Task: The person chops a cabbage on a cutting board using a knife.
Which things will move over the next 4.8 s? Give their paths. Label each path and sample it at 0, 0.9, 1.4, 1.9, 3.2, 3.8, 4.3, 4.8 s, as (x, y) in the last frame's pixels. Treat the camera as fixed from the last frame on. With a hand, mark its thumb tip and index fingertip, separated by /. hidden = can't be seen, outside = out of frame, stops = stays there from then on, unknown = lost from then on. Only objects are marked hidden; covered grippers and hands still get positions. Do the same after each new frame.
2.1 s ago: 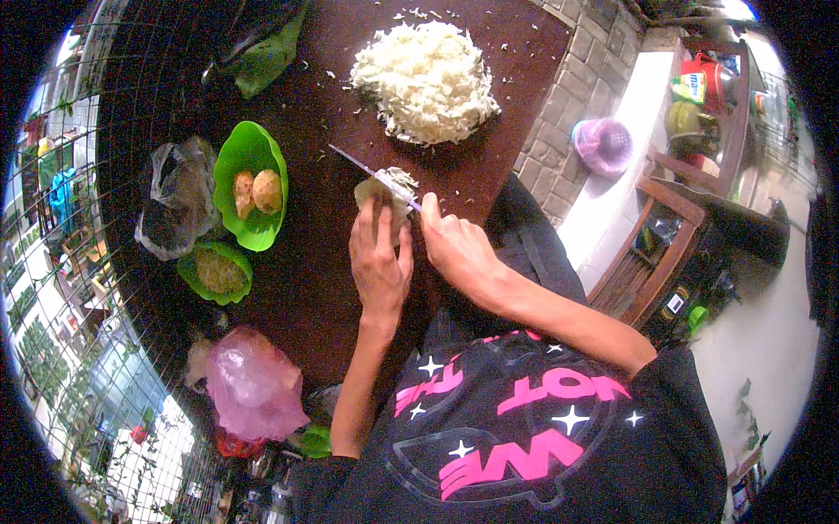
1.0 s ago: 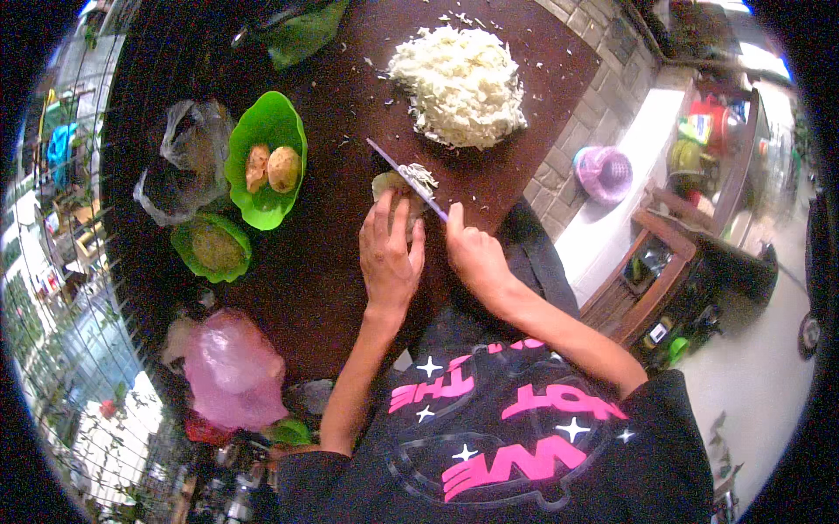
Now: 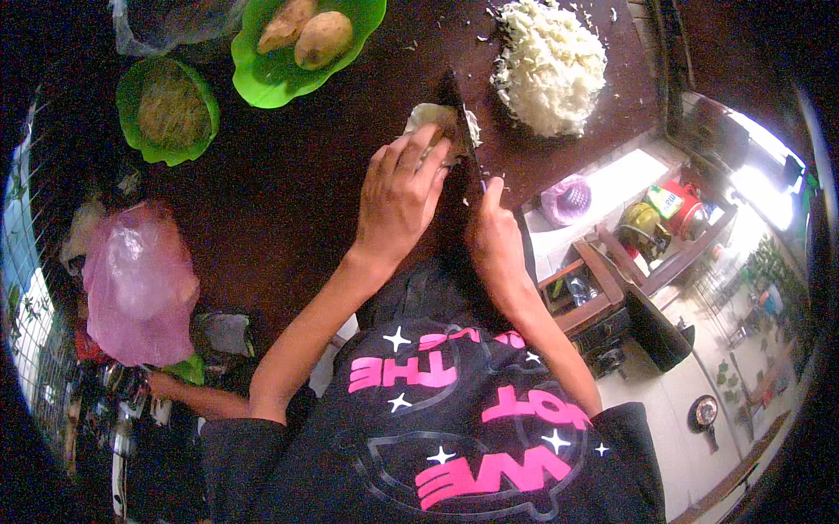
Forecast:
purple kitchen knife: (469, 134) (458, 133) (448, 131) (441, 122) stops
right hand: (480, 205)/(492, 195) (477, 209)/(488, 190) (466, 207)/(478, 185) (457, 205)/(468, 184) (461, 202)/(470, 176) (455, 204)/(463, 185) stops

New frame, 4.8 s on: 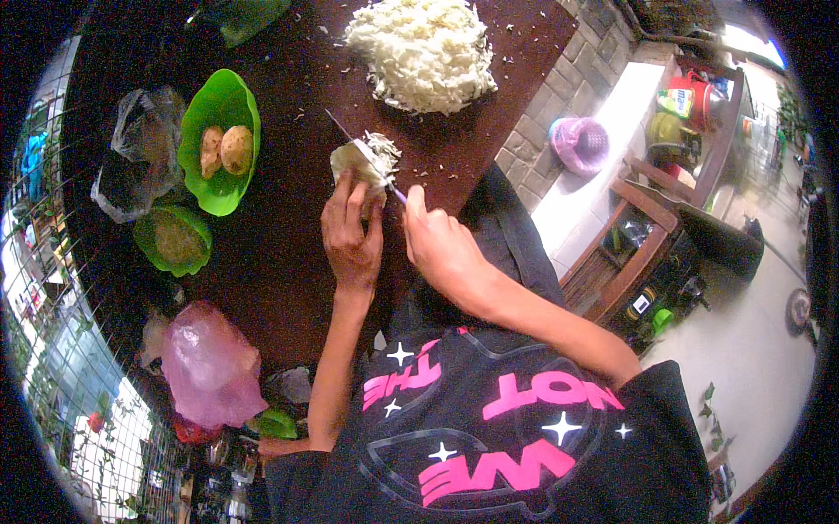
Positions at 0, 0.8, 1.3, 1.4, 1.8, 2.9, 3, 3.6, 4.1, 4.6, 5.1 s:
purple kitchen knife: (368, 159) (377, 162) (363, 177) (362, 179) (362, 176) (393, 176) (386, 157) (372, 160) (373, 144) stops
left hand: (376, 201)/(364, 183) (377, 202)/(365, 186) (374, 209)/(362, 189) (373, 210)/(361, 187) (371, 214)/(357, 185) (378, 196)/(361, 168) (378, 190)/(361, 159) (373, 186)/(361, 168) stops
right hand: (420, 218)/(422, 197) (430, 217)/(431, 192) (437, 216)/(432, 196) (437, 215)/(433, 194) (436, 215)/(432, 194) (425, 222)/(429, 210) (428, 219)/(432, 207) (413, 215)/(419, 197) (420, 207)/(423, 186) (412, 208)/(418, 180) (419, 213)/(420, 192)

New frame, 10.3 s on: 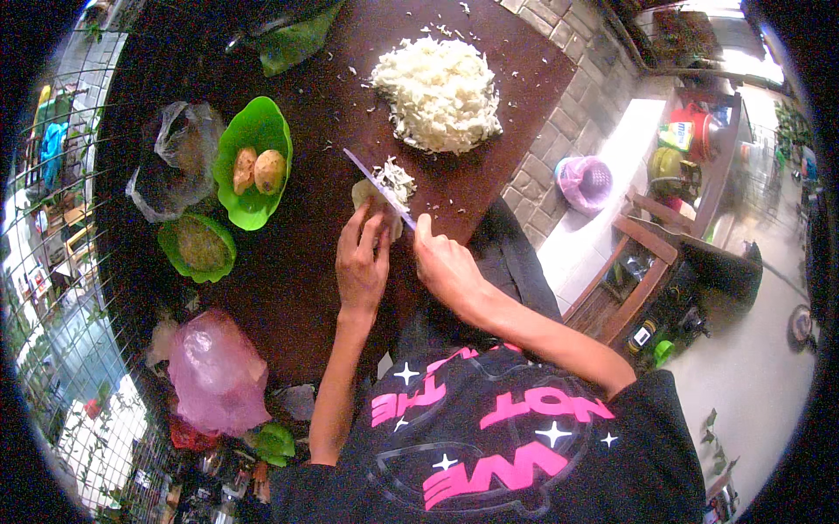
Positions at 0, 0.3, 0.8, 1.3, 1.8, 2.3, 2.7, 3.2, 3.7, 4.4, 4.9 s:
purple kitchen knife: (383, 191) (390, 189) (381, 178) (385, 184) (387, 185) (385, 182) (378, 175) (386, 185) stops
left hand: (383, 229)/(378, 213) (384, 228)/(381, 211) (387, 229)/(379, 204) (393, 224)/(374, 191) (389, 225)/(375, 197) (388, 226)/(374, 199) (388, 227)/(375, 201) stops
right hand: (430, 238)/(431, 226) (436, 238)/(437, 219) (412, 225)/(423, 218) (419, 237)/(427, 228) (426, 240)/(431, 227) (427, 239)/(430, 220) (421, 231)/(425, 213) (430, 246)/(432, 218) stops

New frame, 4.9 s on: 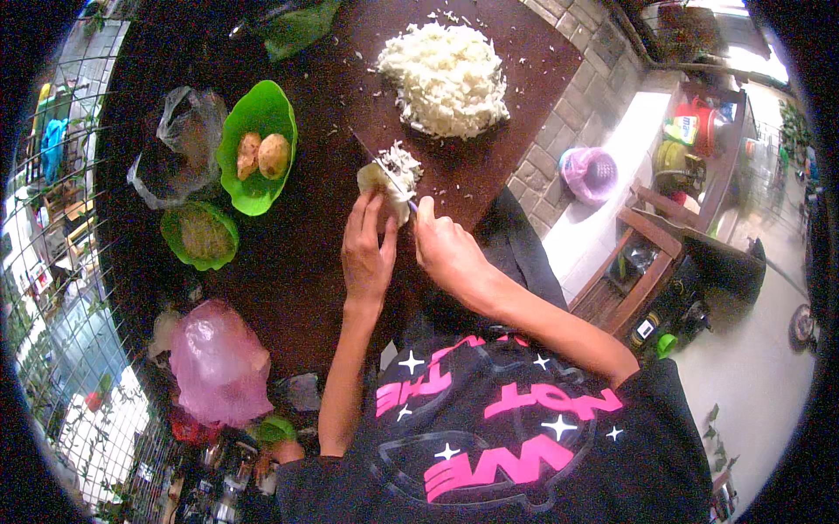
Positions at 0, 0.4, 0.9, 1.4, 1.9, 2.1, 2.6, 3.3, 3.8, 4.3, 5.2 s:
purple kitchen knife: (385, 172) (389, 172) (385, 168) (389, 174) (382, 169) (383, 171) (384, 171) (386, 164) (428, 174) (513, 149) (563, 99)
left hand: (391, 220)/(380, 196) (391, 217)/(380, 193) (391, 217)/(380, 193) (391, 216)/(380, 192) (390, 220)/(380, 196) (390, 219)/(380, 194) (392, 219)/(380, 194) (391, 220)/(379, 195) (467, 216)/(470, 181) (389, 165)/(383, 157) (516, 153)/(503, 149)
right hand: (432, 231)/(434, 211) (431, 229)/(434, 214) (430, 222)/(432, 208) (439, 226)/(440, 211) (425, 225)/(428, 206) (423, 226)/(428, 211) (428, 225)/(431, 209) (432, 213)/(437, 202) (483, 201)/(498, 192) (564, 170)/(569, 172) (620, 114)/(611, 124)

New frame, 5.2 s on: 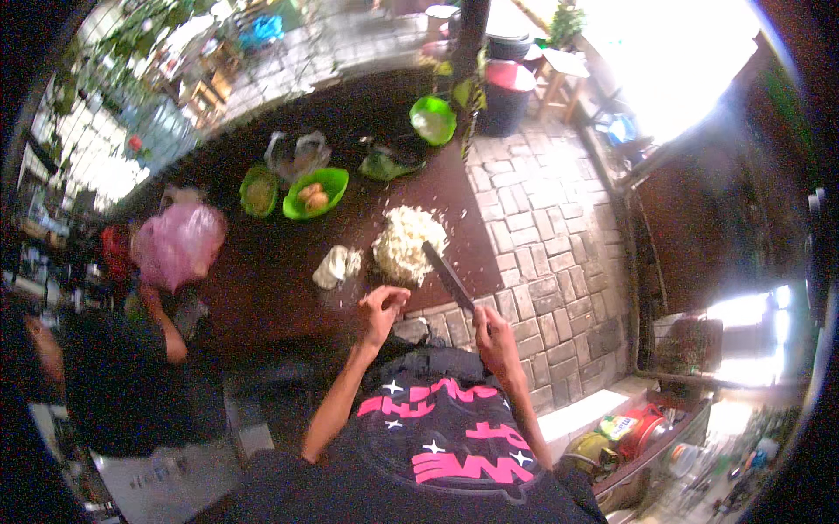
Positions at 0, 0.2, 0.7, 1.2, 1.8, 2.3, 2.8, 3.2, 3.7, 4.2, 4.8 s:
purple kitchen knife: (451, 280) (453, 264) (457, 265) (381, 276) (375, 270) (360, 303) (356, 308) (383, 277) (377, 266) (366, 283) (358, 284)
pale cabbage wedge: (334, 267) (334, 267) (348, 266) (343, 272) (345, 271) (318, 265) (307, 258) (314, 260) (350, 264) (353, 274) (349, 275)
left hand: (408, 294)/(405, 289) (392, 291)/(388, 289) (344, 268)/(336, 257) (354, 284)/(331, 261) (349, 289)/(337, 258) (325, 279)/(313, 250) (315, 267)/(303, 241) (322, 272)/(310, 243) (355, 277)/(346, 247) (350, 273)/(344, 269) (347, 275)/(341, 270)
right hand: (481, 308)/(479, 320) (477, 296)/(469, 305) (476, 297)/(474, 298) (391, 308)/(396, 295) (379, 315)/(390, 302) (380, 333)/(386, 324) (380, 339)/(383, 329) (387, 319)/(393, 309) (376, 300)/(385, 298) (361, 316)/(369, 317) (358, 319)/(365, 316)

